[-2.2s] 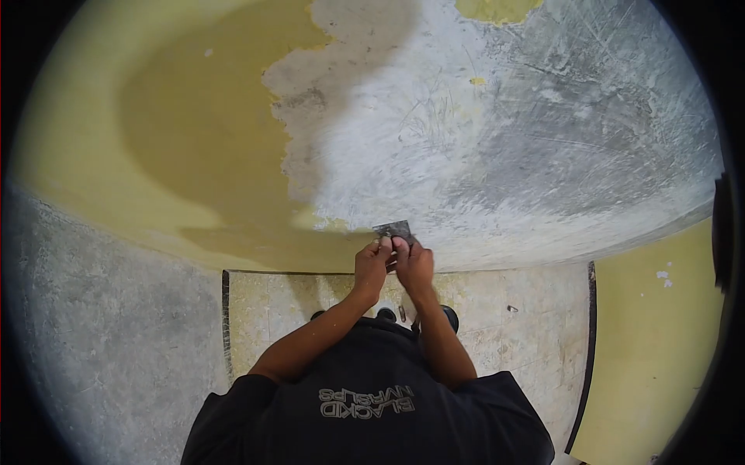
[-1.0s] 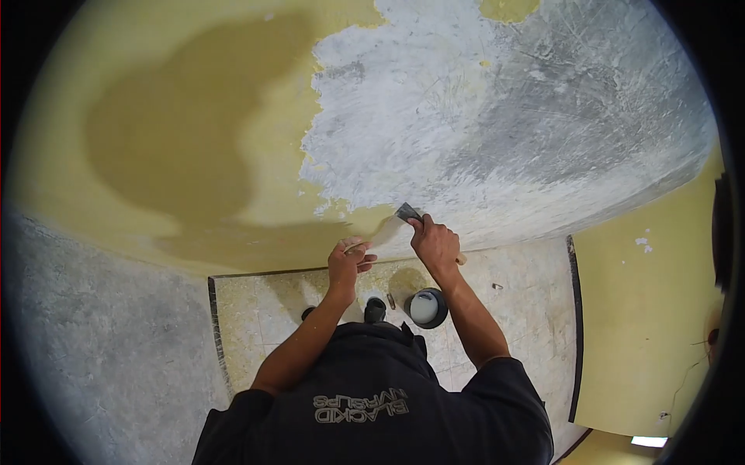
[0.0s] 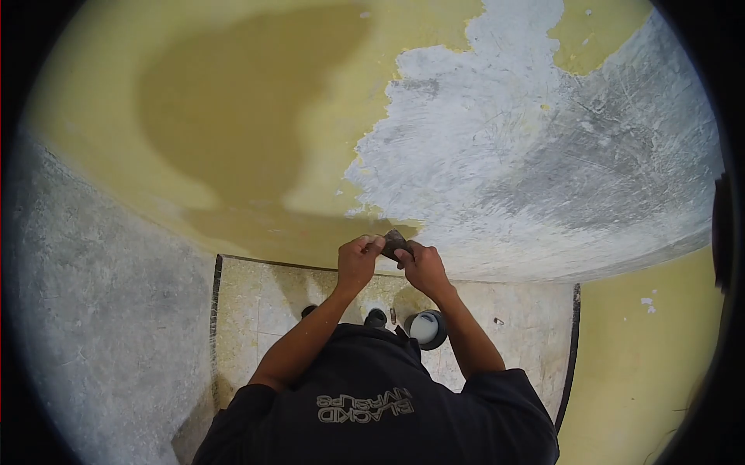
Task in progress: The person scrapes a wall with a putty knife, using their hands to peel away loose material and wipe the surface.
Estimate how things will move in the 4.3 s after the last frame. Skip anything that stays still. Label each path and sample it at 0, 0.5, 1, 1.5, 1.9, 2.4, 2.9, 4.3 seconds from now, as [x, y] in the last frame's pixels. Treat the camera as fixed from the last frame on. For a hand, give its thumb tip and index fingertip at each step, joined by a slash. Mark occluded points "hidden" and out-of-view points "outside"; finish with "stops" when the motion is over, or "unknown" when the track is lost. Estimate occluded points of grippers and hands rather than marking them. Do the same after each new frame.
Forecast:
metal putty knife: [396, 245] [385, 226] [383, 227] [383, 224] [384, 222] [380, 211] [402, 229] [378, 224]
left hand: [386, 245]/[382, 241] [374, 228]/[389, 235] [372, 227]/[381, 238] [373, 226]/[381, 234] [375, 223]/[385, 231] [365, 213]/[374, 225] [352, 242]/[349, 231] [365, 225]/[363, 239]
right hand: [394, 253]/[401, 252] [383, 227]/[389, 237] [380, 228]/[377, 235] [380, 224]/[376, 233] [384, 221]/[383, 230] [377, 211]/[374, 221] [400, 227]/[405, 237] [377, 225]/[368, 235]

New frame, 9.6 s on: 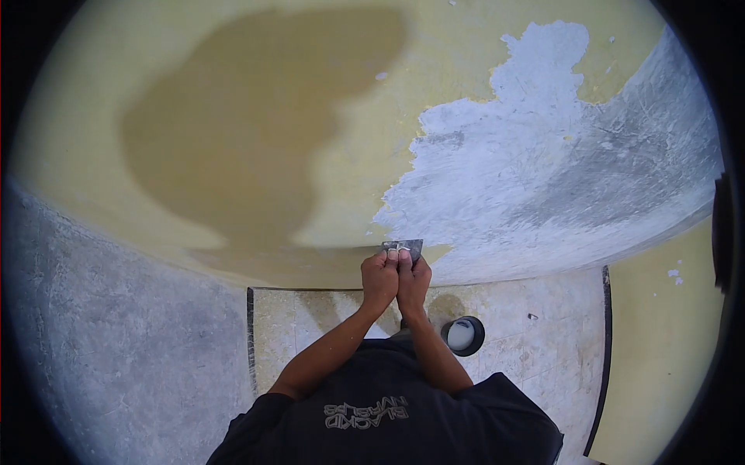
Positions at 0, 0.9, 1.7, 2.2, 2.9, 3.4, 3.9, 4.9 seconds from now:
metal putty knife: [404, 250] [400, 251] [400, 248] [396, 252] [395, 247] [394, 246] [394, 245] [386, 244]
left hand: [393, 252]/[395, 267] [388, 252]/[391, 265] [388, 249]/[390, 260] [386, 253]/[388, 265] [384, 247]/[391, 258] [382, 249]/[388, 263] [384, 247]/[386, 262] [374, 247]/[374, 258]
right hand: [405, 250]/[398, 259] [400, 252]/[392, 260] [399, 249]/[395, 257] [395, 253]/[393, 260] [394, 248]/[390, 252] [391, 249]/[385, 257] [393, 246]/[388, 256] [387, 249]/[376, 256]

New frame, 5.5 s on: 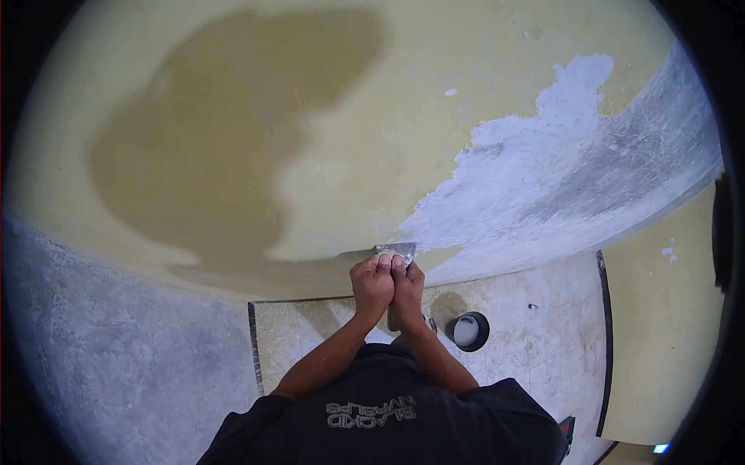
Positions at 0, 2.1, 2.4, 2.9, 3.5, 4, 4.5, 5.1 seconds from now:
metal putty knife: [397, 253] [421, 283] [440, 302] [456, 345] [416, 248] stops
left hand: [384, 255]/[386, 270] [368, 301]/[372, 294] [397, 283]/[393, 256] [436, 334]/[430, 323] [406, 259]/[413, 269] [404, 247]/[408, 264] [406, 253]/[412, 265] [406, 248]/[413, 259]
right hand: [399, 258]/[387, 263] [420, 287]/[426, 287] [441, 313]/[445, 307] [458, 348]/[455, 356] [414, 253]/[409, 266] [416, 247]/[410, 252] stops

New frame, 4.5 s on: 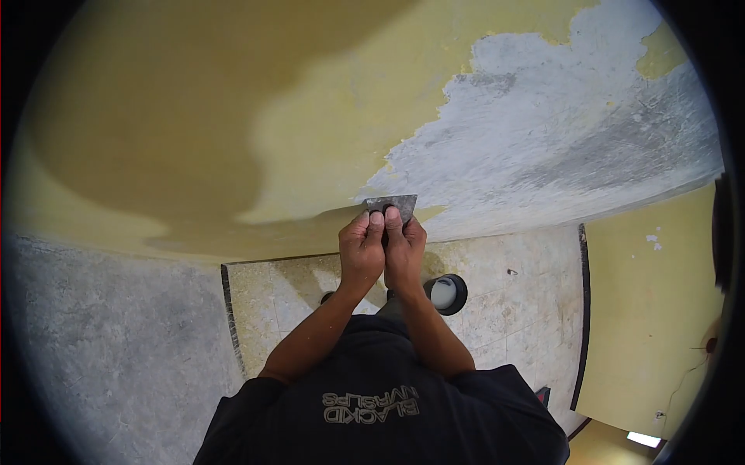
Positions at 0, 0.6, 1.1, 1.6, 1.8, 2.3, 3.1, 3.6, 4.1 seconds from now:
left hand: [379, 214]/[386, 229] [379, 208]/[387, 221] [380, 208]/[389, 224] [382, 211]/[388, 225] [384, 209]/[390, 225] [379, 209]/[384, 224] [372, 204]/[377, 220] [370, 207]/[377, 225] [372, 200]/[379, 214]

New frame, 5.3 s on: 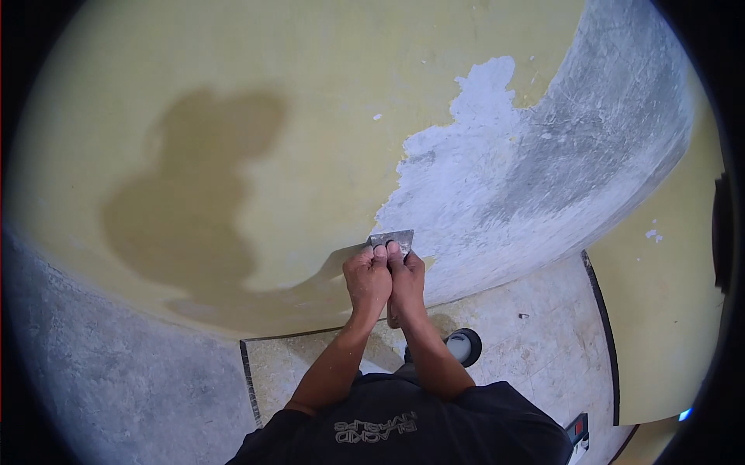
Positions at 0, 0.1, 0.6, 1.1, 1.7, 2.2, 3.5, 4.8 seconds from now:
metal putty knife: [392, 242] [393, 240] [394, 239] [394, 237] [391, 235] [385, 250] [374, 274] [377, 269]
left hand: [379, 247]/[383, 264] [382, 246]/[383, 259] [383, 245]/[385, 260] [382, 239]/[382, 257] [379, 240]/[383, 255] [373, 248]/[376, 264] [364, 277]/[370, 289] [367, 271]/[371, 285]
right hand: [396, 243]/[382, 253] [393, 242]/[384, 253] [394, 244]/[388, 255] [396, 237]/[390, 254] [392, 238]/[389, 255] [386, 246]/[381, 260] [377, 273]/[368, 285] [377, 271]/[370, 282]

